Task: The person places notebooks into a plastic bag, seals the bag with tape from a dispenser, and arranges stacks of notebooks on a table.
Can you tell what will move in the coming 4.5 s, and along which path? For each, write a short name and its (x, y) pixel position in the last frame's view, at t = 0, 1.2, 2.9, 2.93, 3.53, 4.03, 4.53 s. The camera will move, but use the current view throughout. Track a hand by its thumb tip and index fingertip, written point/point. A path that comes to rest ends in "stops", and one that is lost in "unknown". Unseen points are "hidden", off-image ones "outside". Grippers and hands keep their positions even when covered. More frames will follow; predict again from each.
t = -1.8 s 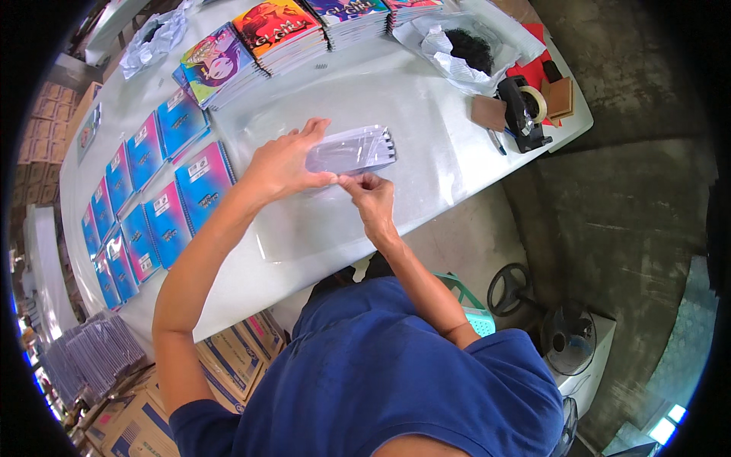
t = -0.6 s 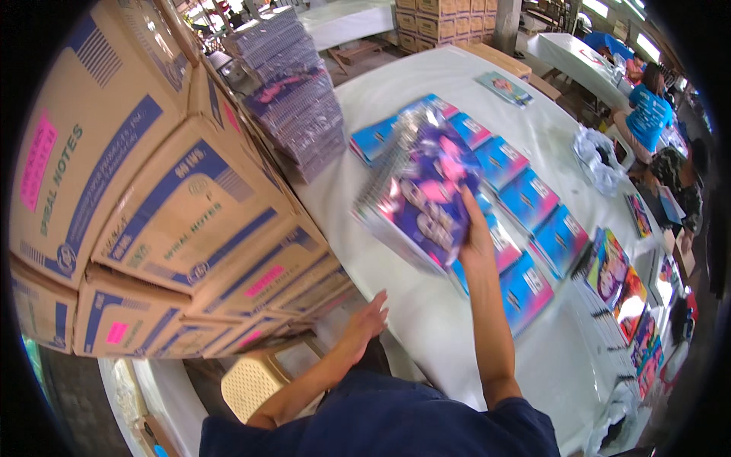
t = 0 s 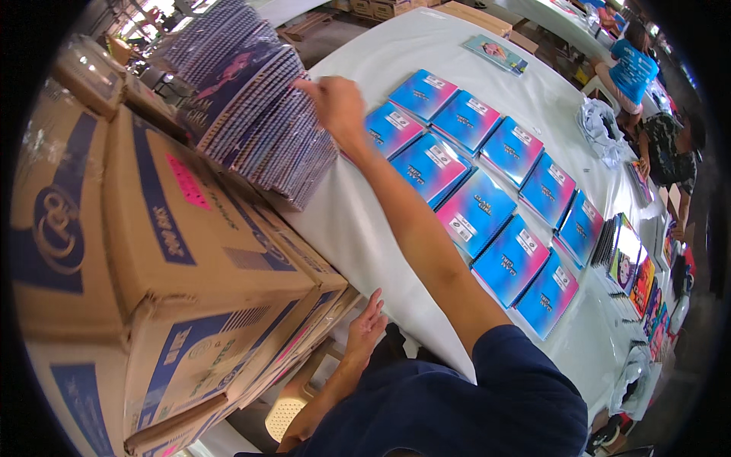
plastic-wrapped pack of purple notebooks: (272, 120) (272, 103) stops
blue and pink spiral notebook: (429, 169) (435, 170) (412, 290) (413, 289) hidden hidden hidden
blue and pink spiral notebook: (511, 259) (511, 259) (514, 267) (507, 273) (423, 300) hidden hidden
blue and pink spiral notebook: hidden hidden (484, 215) (484, 215) (399, 246) (394, 277) (434, 294)
blue and pink spiral notebook: (547, 294) (547, 294) (547, 294) (547, 294) (552, 307) (446, 304) hidden
left hand: (387, 318)/(377, 291) (416, 215)/(429, 183) (451, 275)/(455, 268) (459, 274)/(464, 269) (390, 257)/(390, 240) (361, 293)/(359, 266) (494, 250)/(514, 220)
right hand: (295, 96)/(317, 106) (461, 295)/(459, 284) (490, 297)/(498, 280) (486, 306)/(492, 287) (534, 321)/(532, 294) (473, 293)/(484, 282) (547, 222)/(555, 211)

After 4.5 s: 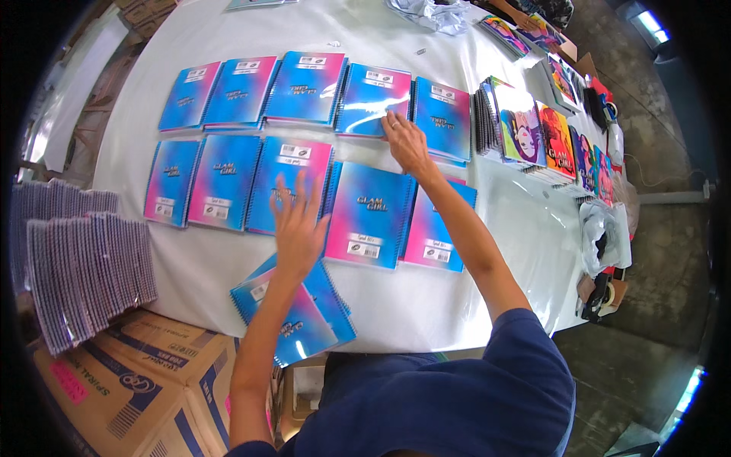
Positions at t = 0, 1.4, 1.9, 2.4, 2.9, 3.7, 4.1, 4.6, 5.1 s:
stack of blue and pink spiral notebooks: (295, 308) (292, 308) (291, 307) (291, 307) (280, 303) (278, 300) (295, 304) (294, 311) (284, 323)
blue and pink spiral notebook: (375, 101) (287, 308) (291, 307) (291, 307) hidden hidden hidden hidden hidden
blue and pink spiral notebook: (306, 88) (306, 88) (314, 91) (324, 185) (318, 301) (310, 300) hidden hidden hidden
blue and pink spiral notebook: (241, 91) (241, 91) (241, 94) (226, 117) (268, 301) (266, 297) (258, 307) hidden hidden
left hand: (325, 219)/(319, 177) (286, 340)/(290, 317) (265, 127)/(252, 98) (218, 139)/(218, 118) (319, 355)/(308, 313) (210, 125)/(220, 99) (250, 299)/(243, 275) (270, 330)/(237, 323) (288, 359)/(252, 334)
right hand: (385, 136)/(386, 118) (325, 202)/(321, 195) (314, 105)/(280, 94) (354, 143)/(358, 137) (330, 268)/(342, 268) (343, 153)/(315, 176) (316, 273)/(309, 241) (331, 302)/(343, 284) (311, 326)/(312, 292)

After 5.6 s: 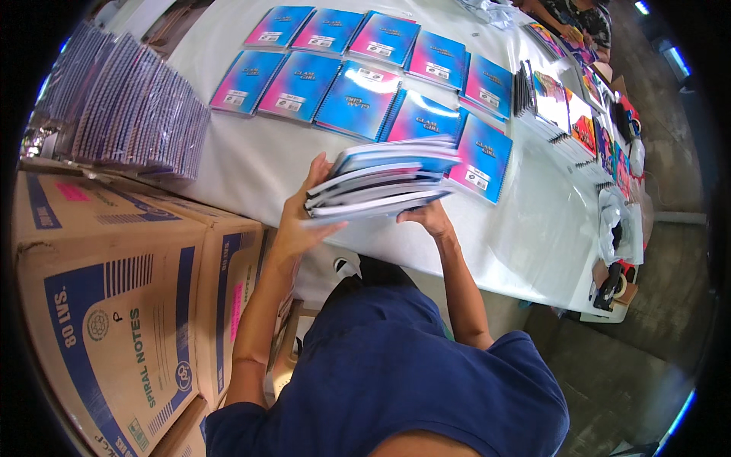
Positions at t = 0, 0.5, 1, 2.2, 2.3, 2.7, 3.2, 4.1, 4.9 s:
stack of blue and pink spiral notebooks: (379, 183) (367, 181) (369, 181) (488, 222) (528, 228) (546, 248) (555, 232) (547, 234) (548, 234)
left hand: (346, 222)/(322, 158) (352, 205)/(315, 145) (345, 207)/(324, 163) (462, 217)/(463, 191) (512, 216)/(512, 196) (543, 239)/(536, 224) (551, 220)/(543, 211) (539, 221)/(536, 211) (519, 214)/(516, 193)
right hand: (393, 220)/(403, 172) (383, 210)/(396, 163) (385, 216)/(400, 166) (507, 243)/(512, 216) (542, 243)/(540, 228) (559, 255)/(551, 247) (565, 239)/(557, 235) (559, 242)/(556, 241) (574, 281)/(577, 280)

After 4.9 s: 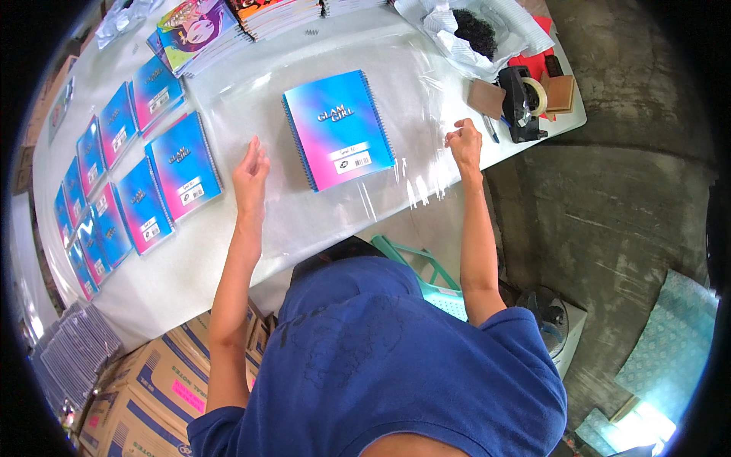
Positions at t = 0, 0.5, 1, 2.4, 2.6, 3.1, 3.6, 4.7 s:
clear plastic wrapping sheet: (348, 143) (329, 141) (325, 140) (328, 142) (331, 138) (326, 137) (329, 131) (345, 142)
left hand: (266, 159)/(253, 139) (315, 123)/(289, 101) (340, 132)/(295, 100) (327, 135)/(280, 113) (324, 134)/(278, 116) (300, 140)/(273, 129) (322, 130)/(284, 114) (336, 236)/(338, 191)
right hand: (450, 134)/(456, 129) (364, 155)/(359, 142) (418, 144)/(423, 121) (348, 35)/(346, 32) (356, 113)/(345, 107) (349, 158)/(335, 140) (358, 166)/(337, 158) (337, 155)/(337, 150)

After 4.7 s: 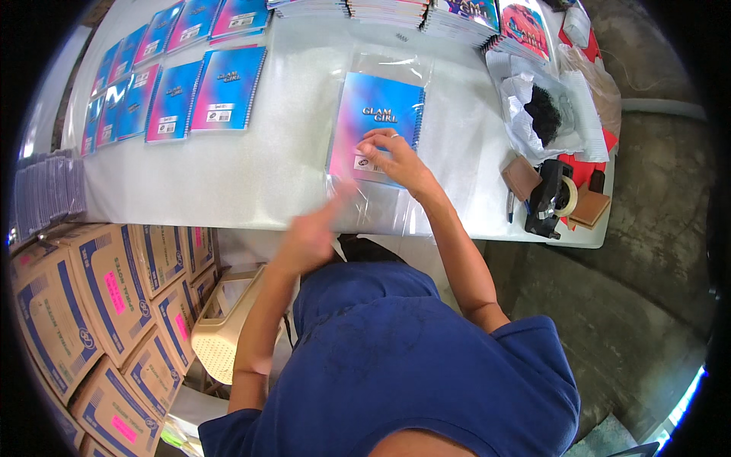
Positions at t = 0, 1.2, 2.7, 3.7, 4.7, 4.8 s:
left hand: (320, 224)/(344, 183) (373, 120)/(396, 120) (368, 114)/(423, 77) (361, 113)/(412, 66) (350, 105)/(333, 80) (351, 113)/(338, 94)
right hand: (361, 152)/(364, 149) (373, 150)/(376, 153) (483, 233)/(479, 230) (547, 242)/(549, 248) (391, 131)/(421, 114) (393, 133)/(423, 110)

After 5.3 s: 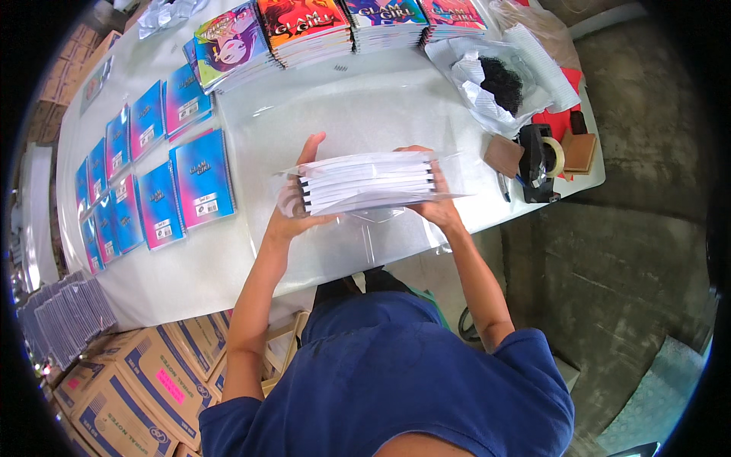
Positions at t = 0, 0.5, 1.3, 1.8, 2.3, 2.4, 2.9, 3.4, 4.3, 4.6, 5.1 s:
clear plastic wrapping sheet: (368, 185) (363, 191) (360, 183) (362, 176) (364, 170) (364, 170) (366, 183) (374, 186) (370, 185) (360, 183) (373, 178)
left hand: (344, 217)/(318, 139) (324, 222)/(307, 183) (342, 209)/(341, 171) (335, 182)/(343, 154) (339, 178)/(345, 166) (340, 182)/(348, 166) (324, 207)/(370, 179) (340, 213)/(372, 177) (325, 197)/(351, 145) (328, 199)/(354, 145) (348, 195)/(370, 151)
right hand: (390, 207)/(403, 153) (402, 225)/(414, 178) (382, 205)/(396, 191) (387, 178)/(393, 167) (387, 175)/(377, 156) (388, 177)/(375, 160) (406, 206)/(395, 191) (360, 208)/(352, 214) (553, 186)/(547, 185) (553, 204)/(555, 209) (356, 195)/(358, 209)

